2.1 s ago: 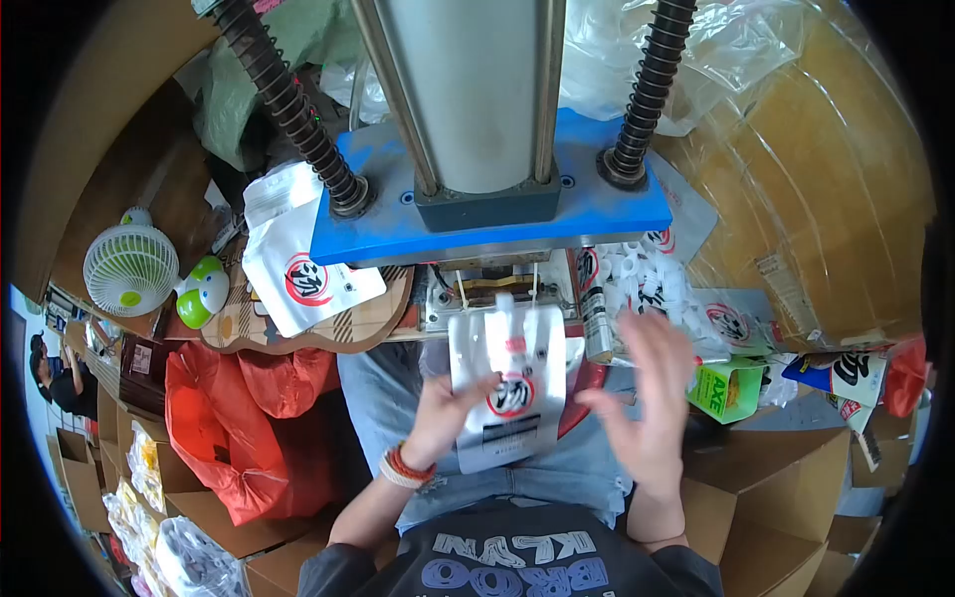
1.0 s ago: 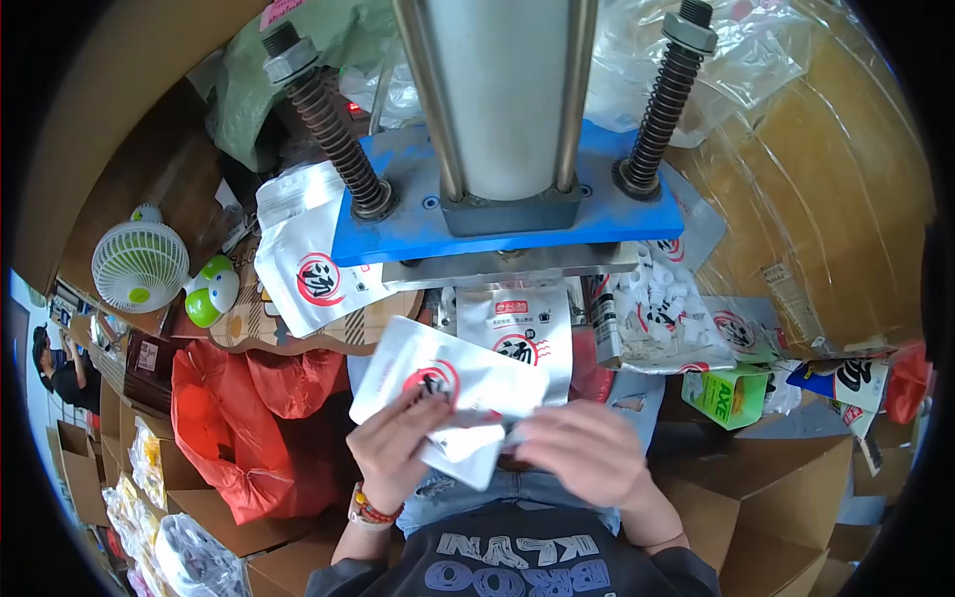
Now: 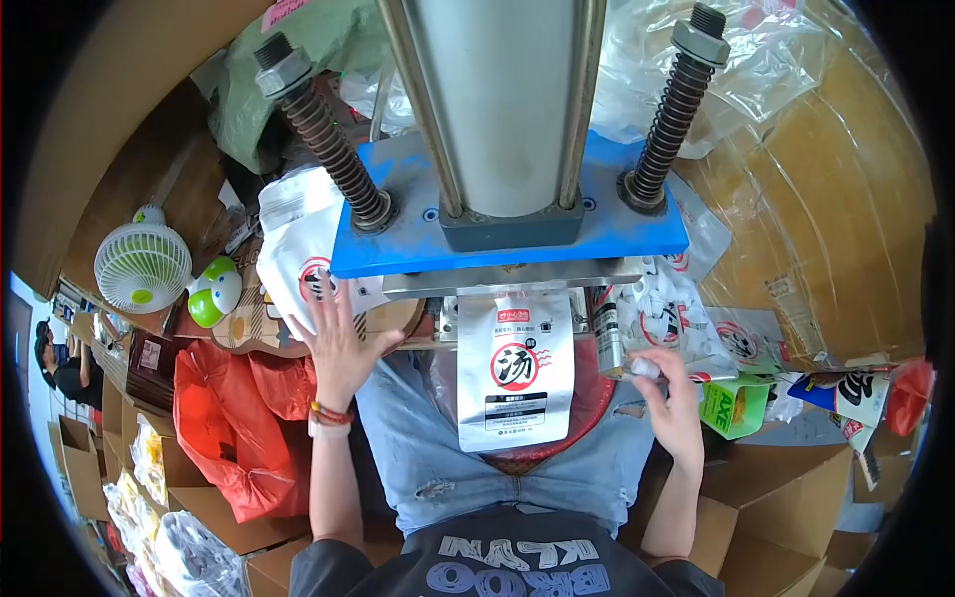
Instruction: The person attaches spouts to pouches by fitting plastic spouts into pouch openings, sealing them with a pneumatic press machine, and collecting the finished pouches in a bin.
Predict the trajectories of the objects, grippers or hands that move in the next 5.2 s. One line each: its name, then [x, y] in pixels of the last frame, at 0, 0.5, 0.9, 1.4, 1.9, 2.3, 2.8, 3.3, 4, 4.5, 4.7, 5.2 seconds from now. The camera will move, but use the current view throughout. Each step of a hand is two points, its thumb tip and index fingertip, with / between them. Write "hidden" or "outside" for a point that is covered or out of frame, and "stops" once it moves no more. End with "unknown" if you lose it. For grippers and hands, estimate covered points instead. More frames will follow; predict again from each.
white printed pouch: [313, 273] [419, 398] [522, 408] [525, 379] [525, 379] [525, 379] hidden hidden hidden hidden hidden hidden
white printed pouch: hidden [318, 280] [318, 280] [318, 280] [398, 364] [518, 445] [512, 374] [510, 372] [510, 372] hidden hidden hidden
white printed pouch: hidden hidden hidden hidden [319, 279] [319, 279] [319, 279] [371, 357] [357, 346] [471, 409] [505, 418] [521, 374]
white plastic spout: [645, 367] [505, 426] [528, 319] [529, 330] [530, 346] [532, 362] hidden hidden hidden hidden hidden hidden
white plastic spout: hidden hidden hidden hidden [601, 440] [547, 438] [512, 297] hidden hidden hidden hidden hidden
white plastic spout: hidden hidden hidden hidden hidden hidden hidden [660, 391] [629, 444] [519, 469] [532, 358] hidden
left hand: [391, 333]/[339, 278] [393, 426]/[415, 407] [499, 401]/[498, 402] [425, 319]/[394, 291] [375, 405]/[386, 381] [493, 448]/[497, 434] [498, 351]/[497, 340] [387, 386]/[382, 365] [354, 385]/[358, 355] [449, 436]/[463, 412] [496, 417]/[501, 409] [494, 338]/[499, 326]
right hand: [632, 385]/[640, 359] [528, 444]/[520, 429] [571, 427]/[613, 355] [636, 371]/[638, 358] [561, 455]/[596, 417] [530, 483]/[542, 404] [618, 353]/[624, 345] [639, 397]/[657, 363] [581, 459]/[612, 433] [519, 482]/[506, 450] [532, 408]/[551, 343] [644, 336]/[650, 319]

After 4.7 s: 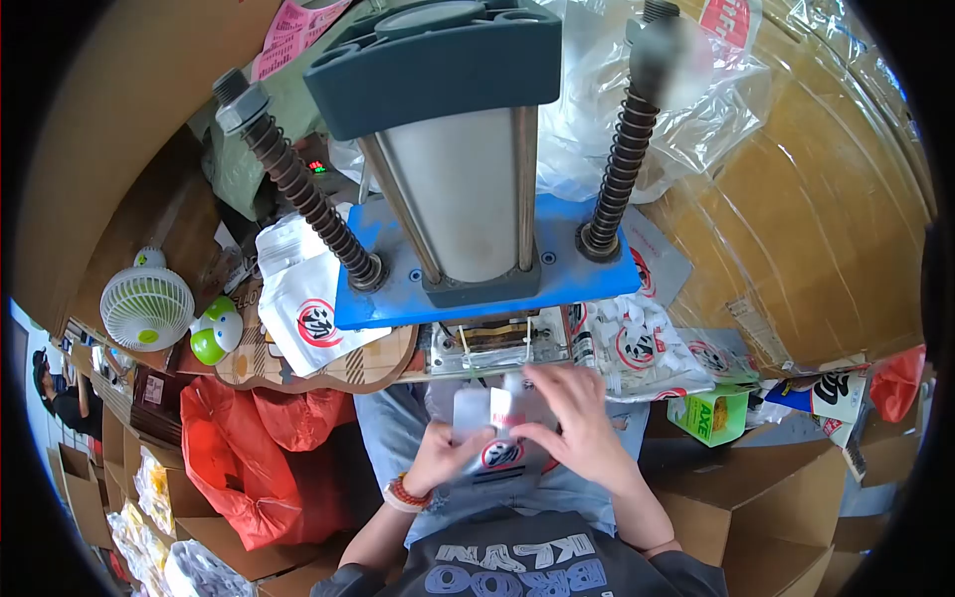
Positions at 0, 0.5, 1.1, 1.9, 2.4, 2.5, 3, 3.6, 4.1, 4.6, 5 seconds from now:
white printed pouch: [495, 440] [510, 399] [489, 419] [489, 419] [489, 419] [489, 419] hidden hidden hidden hidden hidden
white printed pouch: [316, 318] [316, 318] [319, 315] [318, 300] [320, 320] [344, 345] [420, 410] [494, 387] [491, 383] [491, 383] hidden
white printed pouch: hidden hidden hidden hidden hidden hidden [318, 310] [318, 310] [362, 353] [451, 443] [498, 398]
white plastic spout: hidden hidden hidden hidden [627, 328] [630, 326] [507, 430] hidden hidden hidden hidden
left hand: [486, 440]/[490, 432] [480, 369]/[484, 358] [328, 320]/[298, 293] [316, 237]/[281, 212] [355, 321]/[323, 283] [387, 389]/[366, 353] [417, 444]/[432, 422] [481, 374]/[491, 370] [384, 394]/[372, 357] [427, 468]/[442, 453] [482, 382]/[491, 378]
right hand: [515, 430]/[527, 374] [617, 360]/[622, 344] [625, 358]/[624, 350] [624, 356]/[623, 350] [624, 347]/[629, 315] [625, 341]/[630, 318] [515, 448]/[518, 421] [614, 360]/[629, 325] [632, 409]/[628, 375] [507, 498]/[480, 483] [618, 386]/[631, 344]

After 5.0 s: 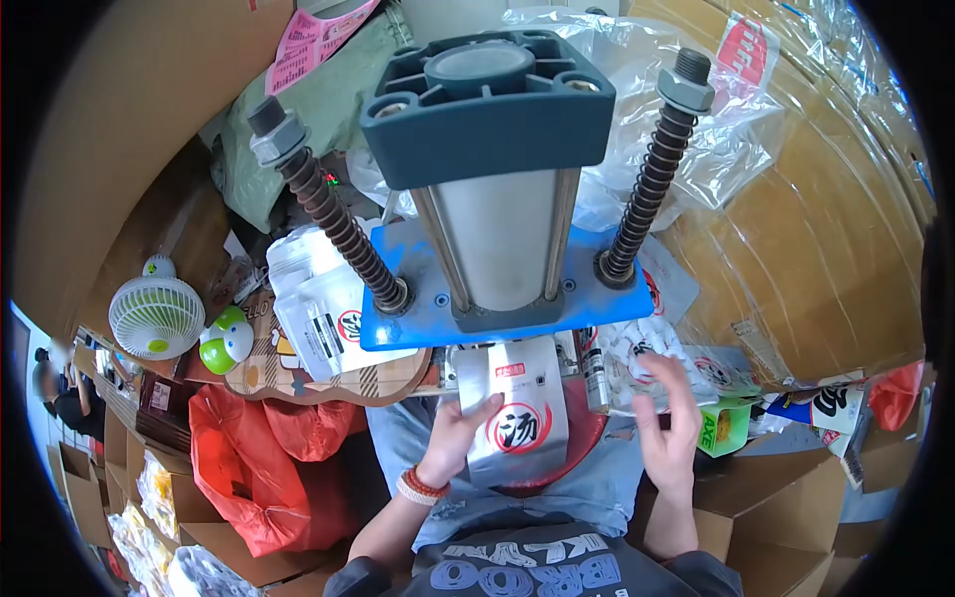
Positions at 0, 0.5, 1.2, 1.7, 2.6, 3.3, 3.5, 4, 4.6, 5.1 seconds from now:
white printed pouch: [337, 325] [370, 354] [492, 473] [508, 409] [512, 395] hidden hidden hidden hidden hidden
white printed pouch: hidden [334, 325] [334, 325] [334, 325] [426, 433] [515, 418] [510, 417] [510, 417] hidden hidden
white printed pouch: hidden hidden hidden hidden [335, 331] [335, 331] [335, 331] [402, 419] [508, 419] [512, 412]
white printed pouch: hidden hidden hidden hidden hidden hidden hidden [336, 339] [336, 339] [365, 363]
white plastic spout: hidden [627, 405] [542, 476] hidden hidden hidden hidden hidden hidden hidden
white plastic spout: hidden hidden hidden hidden hidden hidden [636, 372] [523, 438] [503, 341] hidden
left hand: [498, 398]/[505, 394] [410, 413]/[379, 357] [471, 481]/[482, 470] [490, 398]/[497, 396] [400, 463]/[417, 441] [498, 401]/[505, 398] [429, 367]/[391, 335] [395, 451]/[410, 432] [494, 395]/[502, 390] [402, 397]/[375, 358]
right hand: [629, 402]/[641, 363] [614, 418]/[620, 394] [524, 500]/[531, 470] [628, 362]/[640, 332] [510, 467]/[507, 448] [629, 366]/[633, 344] [629, 377]/[629, 357] [528, 456]/[523, 433] [641, 407]/[665, 367] [634, 398]/[634, 384]

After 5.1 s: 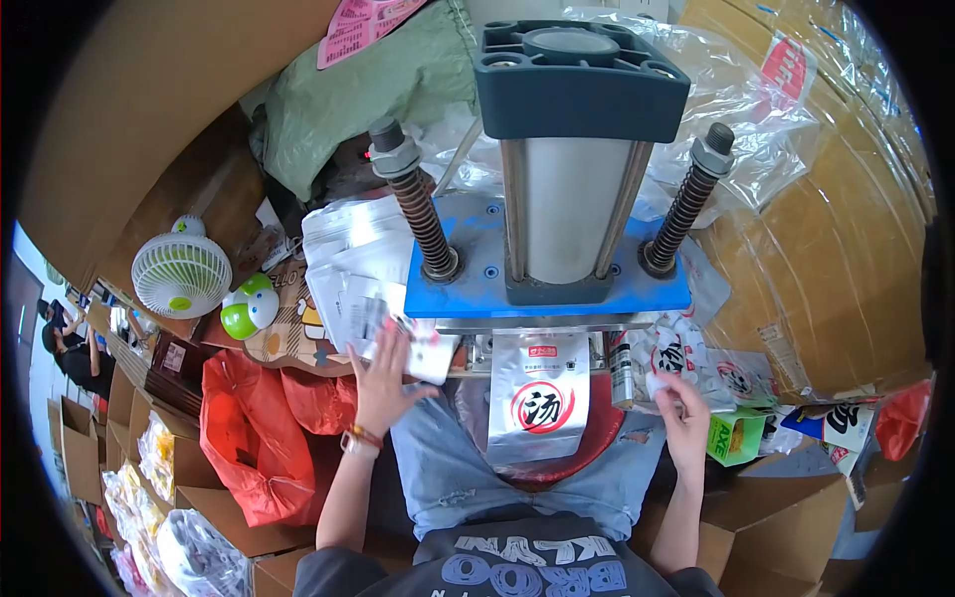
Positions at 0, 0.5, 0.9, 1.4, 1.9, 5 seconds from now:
white printed pouch: [397, 336] [422, 405] [488, 421] [558, 436] [539, 398] hidden
white plastic spout: [658, 387] [642, 393] [606, 450] [584, 423] hidden hidden
left hand: [427, 376]/[405, 334] [398, 435]/[406, 409] [453, 450]/[473, 430] [538, 449]/[542, 437] [527, 387]/[529, 382] unknown
right hand: [659, 395]/[660, 381] [642, 407]/[643, 384] [602, 456]/[607, 429] [580, 432]/[580, 405] [637, 377]/[646, 363] unknown

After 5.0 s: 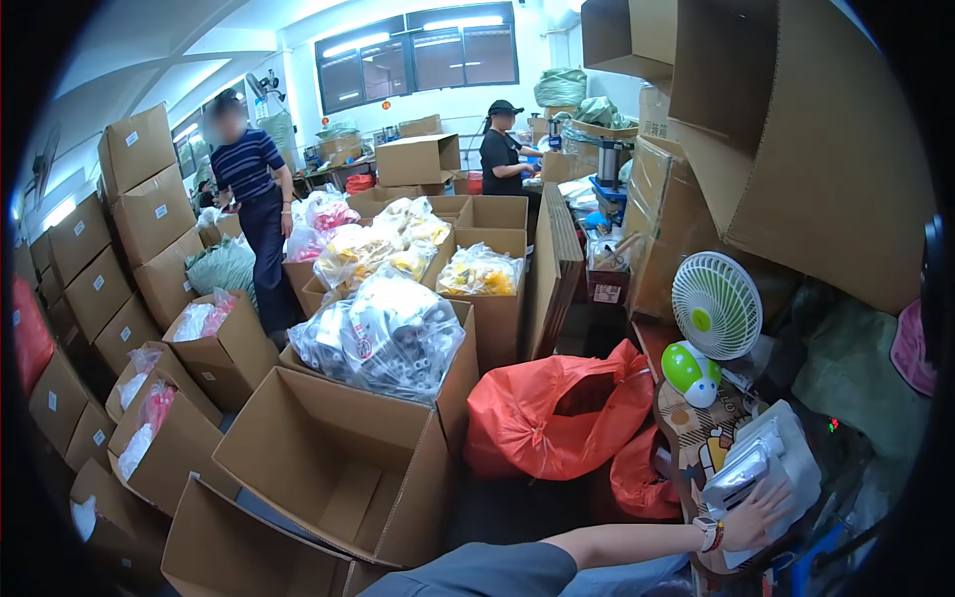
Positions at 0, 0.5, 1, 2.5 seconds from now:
white printed pouch: hidden hidden [730, 532] outside

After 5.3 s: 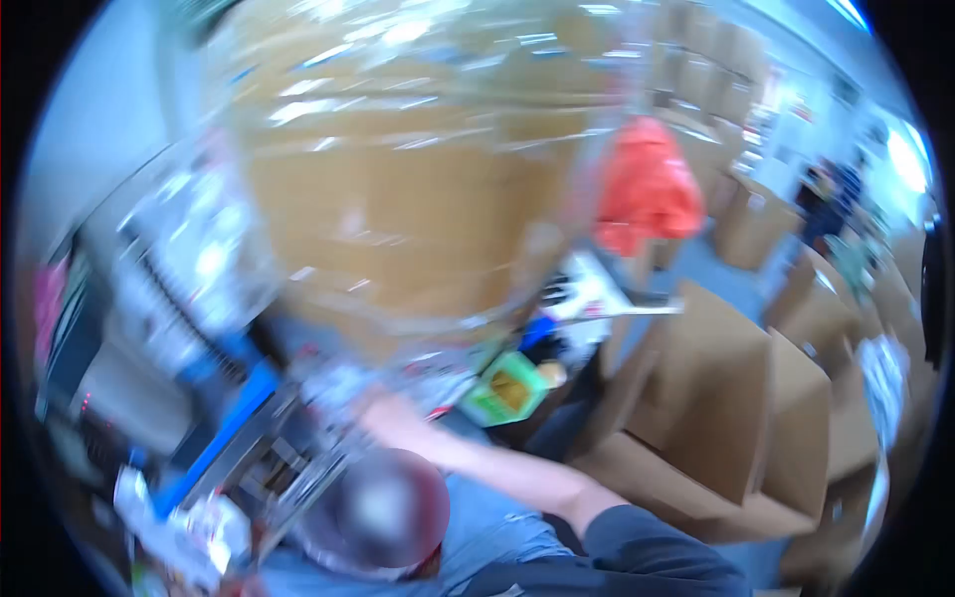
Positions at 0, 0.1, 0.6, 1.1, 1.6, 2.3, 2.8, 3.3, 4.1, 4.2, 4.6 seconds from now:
white printed pouch: hidden [268, 558] [282, 561] [319, 525] [306, 515] [306, 515] hidden hidden hidden hidden hidden
white printed pouch: hidden [198, 534] [198, 534] [198, 534] [201, 535] [295, 592] [293, 519] [285, 519] hidden hidden hidden
white printed pouch: hidden hidden hidden hidden hidden [180, 535] [180, 535] [228, 564] [295, 525] [292, 518] [298, 516]
white printed pouch: hidden hidden hidden hidden hidden hidden hidden [193, 536] [193, 536] [193, 536] [219, 540]
white plastic spout: hidden hidden [329, 546] [276, 480] [263, 483] [237, 487] hidden hidden hidden hidden hidden
white plastic spout: hidden hidden hidden hidden [373, 446] [339, 578] hidden hidden hidden hidden hidden
white plastic spout: hidden hidden hidden hidden hidden hidden hidden [362, 474] [266, 465] hidden hidden
white plastic spout: hidden hidden hidden hidden hidden hidden hidden hidden [366, 480] [366, 493] [363, 537]
left hand: [275, 589]/[261, 578] [286, 586]/[276, 581] [321, 593]/[307, 572] [312, 528]/[321, 524] [268, 545]/[209, 528] [330, 591]/[326, 581] [285, 503]/[289, 497] [260, 587]/[250, 571] [305, 521]/[308, 513] [297, 511]/[300, 502] [268, 559]/[223, 537]
right hand: [372, 421]/[363, 411] [371, 423]/[355, 409] [360, 550]/[338, 535] [350, 483]/[338, 433] [376, 458]/[368, 442] [351, 596]/[309, 562] [363, 448]/[364, 433] [356, 495]/[345, 465] [364, 500]/[340, 459] [370, 516]/[352, 471] [376, 551]/[355, 529]

